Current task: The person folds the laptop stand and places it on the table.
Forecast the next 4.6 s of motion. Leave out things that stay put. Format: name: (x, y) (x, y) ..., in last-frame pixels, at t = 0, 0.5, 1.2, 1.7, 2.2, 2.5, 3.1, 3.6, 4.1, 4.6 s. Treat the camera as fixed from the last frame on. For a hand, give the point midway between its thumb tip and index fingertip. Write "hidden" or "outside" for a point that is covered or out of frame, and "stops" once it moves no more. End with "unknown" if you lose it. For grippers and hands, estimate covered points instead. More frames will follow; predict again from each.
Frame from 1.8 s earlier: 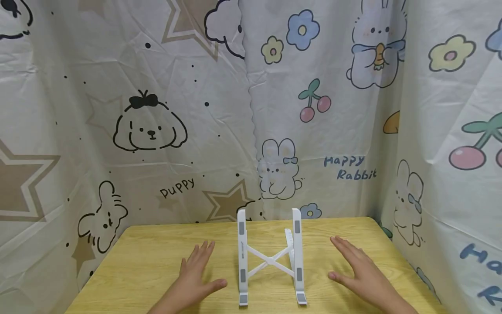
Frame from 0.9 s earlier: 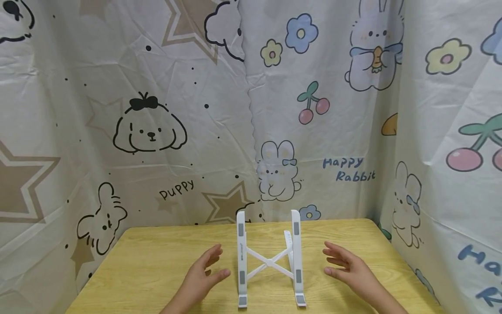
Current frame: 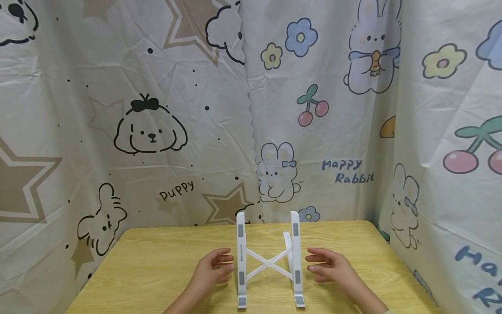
left hand: (233, 255) (239, 256) (241, 260) (241, 262) (242, 263) (241, 263) (242, 263) (243, 262) stops
right hand: (307, 255) (302, 257) (297, 257) (297, 258) (297, 259) (297, 259) (296, 259) (294, 258) (291, 259) (288, 259)

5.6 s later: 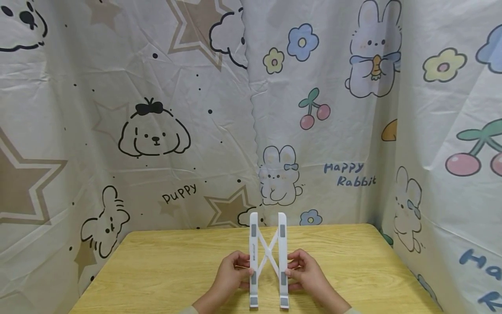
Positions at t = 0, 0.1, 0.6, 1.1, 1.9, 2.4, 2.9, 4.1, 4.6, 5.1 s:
white folding laptop stand: (268, 256) (268, 256) (268, 256) (267, 256) (268, 258) (268, 258) (268, 258) (276, 259) (282, 260) (284, 260)
left hand: (253, 263) (253, 263) (255, 263) (258, 263) (262, 263) (262, 271) (263, 286) (268, 287) (266, 283) (270, 290)
right hand: (284, 262) (284, 262) (279, 261) (276, 261) (273, 261) (277, 240) (268, 215) (280, 217) (290, 221) (291, 220)

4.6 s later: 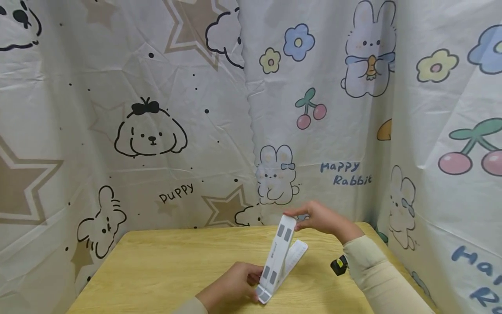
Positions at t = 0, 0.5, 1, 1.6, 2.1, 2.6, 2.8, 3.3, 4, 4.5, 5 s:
white folding laptop stand: (278, 258) (280, 259) (284, 262) (286, 265) (287, 267) (286, 268) (286, 268) (287, 271) (287, 270) (284, 269) (283, 267)
left hand: (263, 281) (267, 288) (266, 284) (261, 283) (259, 281) (273, 264) (284, 247) (302, 237) (303, 237) (302, 234) (299, 234)
right hand: (287, 220) (288, 219) (295, 225) (298, 230) (299, 234) (310, 240) (315, 249) (322, 265) (322, 275) (328, 284) (325, 285)

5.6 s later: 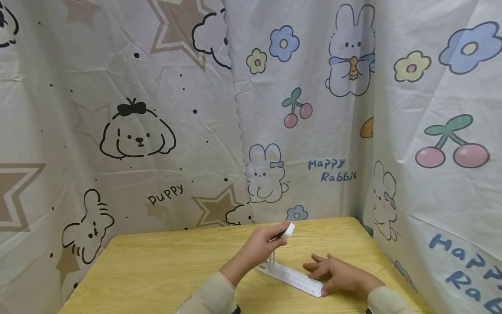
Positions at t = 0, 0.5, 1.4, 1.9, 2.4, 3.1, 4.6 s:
white folding laptop stand: (274, 262) (272, 261) (271, 261) (268, 262) (264, 263) (258, 263) (257, 265)
left hand: (287, 230) (284, 229) (280, 231) (275, 233) (267, 235) (259, 234) (245, 250)
right hand: (310, 280) (307, 281) (302, 288) (293, 291) (283, 295) (265, 297) (263, 257)

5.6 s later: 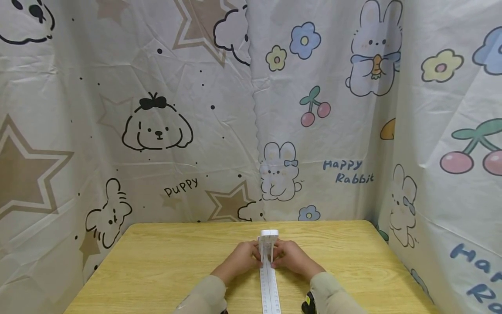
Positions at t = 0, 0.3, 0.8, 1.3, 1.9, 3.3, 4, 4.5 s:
left hand: (261, 262) (261, 263) (261, 262) (261, 262) (261, 255) (263, 244) (263, 252) (264, 260)
right hand: (271, 261) (271, 262) (271, 260) (271, 258) (269, 254) (270, 244) (271, 251) (271, 259)

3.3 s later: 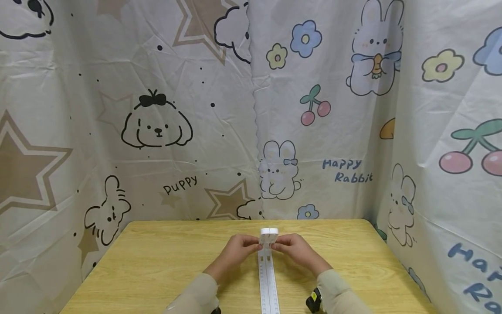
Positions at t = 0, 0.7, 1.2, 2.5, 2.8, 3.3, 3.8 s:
white folding laptop stand: (267, 260) (268, 265) (269, 269) (268, 276) stops
left hand: (262, 242) (262, 250) (263, 259) (263, 268) stops
right hand: (269, 242) (270, 249) (270, 258) (270, 265) stops

